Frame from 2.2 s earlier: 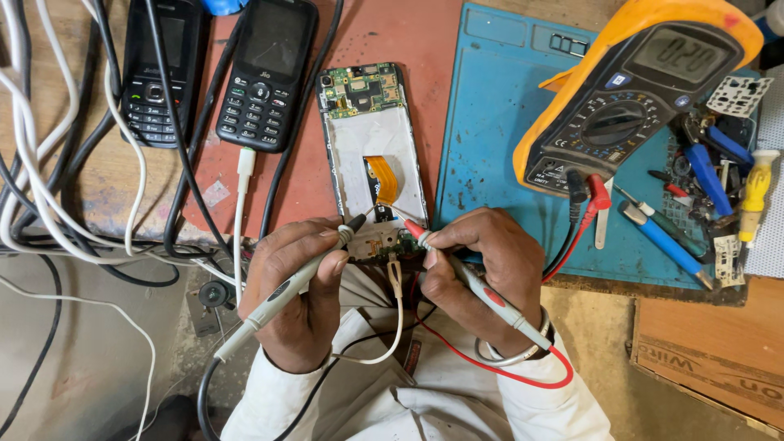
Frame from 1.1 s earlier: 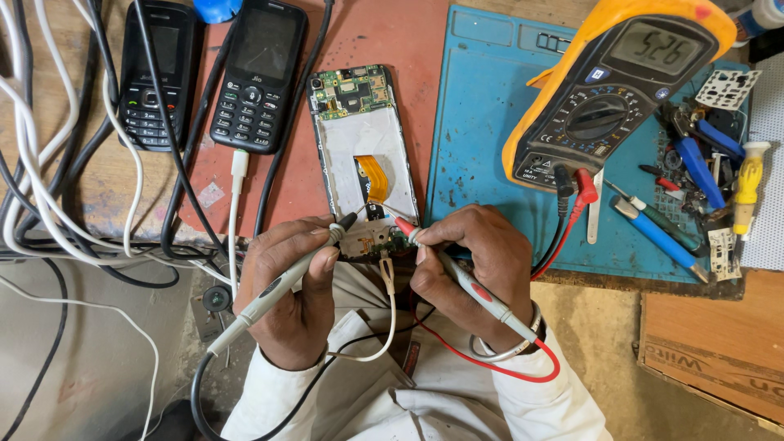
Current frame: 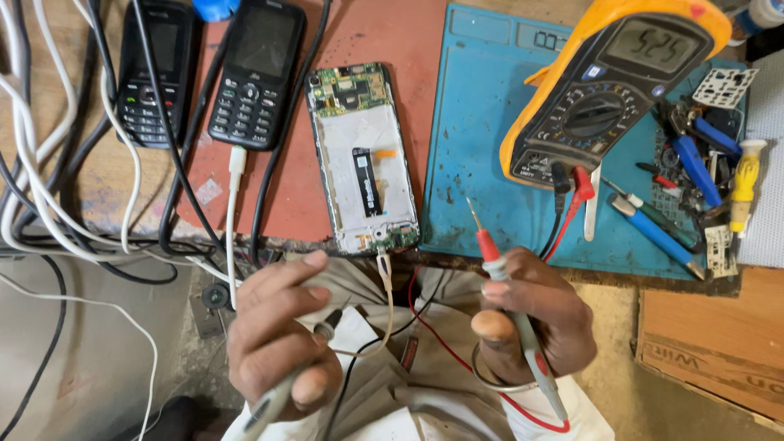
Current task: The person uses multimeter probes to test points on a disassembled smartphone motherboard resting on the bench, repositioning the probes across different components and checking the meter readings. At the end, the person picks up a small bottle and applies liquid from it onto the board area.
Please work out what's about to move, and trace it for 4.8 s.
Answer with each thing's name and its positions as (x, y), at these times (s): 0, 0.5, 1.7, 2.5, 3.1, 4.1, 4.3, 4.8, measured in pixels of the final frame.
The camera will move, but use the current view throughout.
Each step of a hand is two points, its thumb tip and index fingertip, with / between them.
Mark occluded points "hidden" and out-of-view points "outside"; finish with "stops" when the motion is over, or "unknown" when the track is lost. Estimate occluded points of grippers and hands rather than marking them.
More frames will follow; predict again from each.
grey multimeter probe with black tip: (279, 394) (651, 388) (674, 92) stops
grey multimeter probe with red tip: (519, 321) outside (629, 140) stops
disassembled smartphone: (363, 157) (363, 157) (365, 159) (384, 78) stops
white charging cable: (386, 337) (386, 337) (386, 337) (386, 337) (386, 337) (391, 214) (389, 208) (391, 220)
orange and black flex ribbon cable: (365, 178) (365, 178) (365, 178) (380, 167) (377, 172) (383, 71) stops
left hand: (343, 386)/(336, 315) (491, 402)/(482, 347) (359, 181)/(340, 140) (372, 199)/(372, 181) (342, 233)/(362, 200) (405, 212)/(375, 208) (401, 191)/(378, 199) (403, 228)/(388, 231)
right hand: (466, 316)/(494, 283) (669, 410)/(678, 375) (420, 266)/(455, 214) (402, 170)/(430, 95) (417, 254)/(388, 216) (430, 193)/(411, 151) (428, 199)/(404, 149) (424, 215)/(405, 150)

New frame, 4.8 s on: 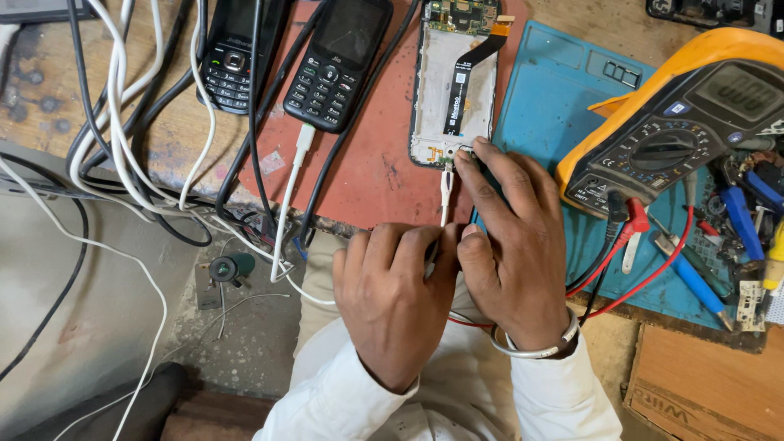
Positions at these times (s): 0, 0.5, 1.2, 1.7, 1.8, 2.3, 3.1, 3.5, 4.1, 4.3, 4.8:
white charging cable: (442, 223) (432, 256) (434, 259) (435, 259) (454, 293) (339, 303) hidden hidden hidden hidden hidden
orange and black flex ribbon cable: (462, 74) (462, 74) (462, 74) (462, 74) (462, 74) (462, 74) (473, 105) (441, 176) (443, 186) (443, 181) (445, 193)
left hand: (450, 233)/(435, 233) (436, 270)/(419, 266) (443, 273)/(422, 283) (445, 276)/(424, 285) (466, 298)/(444, 309) (327, 313)/(308, 293) (371, 234)/(357, 227) (419, 263)/(414, 202) (420, 257)/(429, 208) (429, 237)/(429, 203) (431, 247)/(435, 216)
right hand: (474, 223)/(464, 156) (468, 224)/(461, 157) (469, 225)/(458, 160) (463, 221)/(456, 157) (462, 225)/(456, 158) (452, 215)/(471, 148) (449, 103)/(461, 73) (439, 237)/(444, 212) (485, 282)/(453, 235) (477, 279)/(451, 234) (709, 304)/(734, 296)

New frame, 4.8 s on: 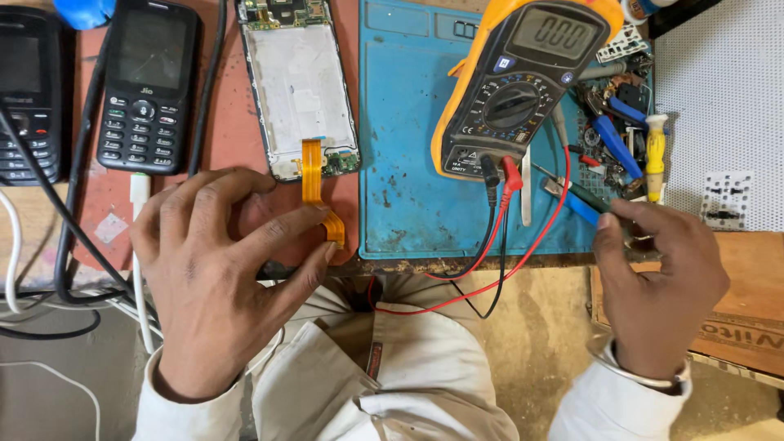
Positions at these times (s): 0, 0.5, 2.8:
blue pen-shaped tool: (582, 208) (610, 221) hidden
left hand: (325, 252)/(317, 219) (325, 245)/(316, 219) (340, 272)/(318, 222)
right hand: (603, 224)/(621, 211) (615, 239)/(638, 229) unknown

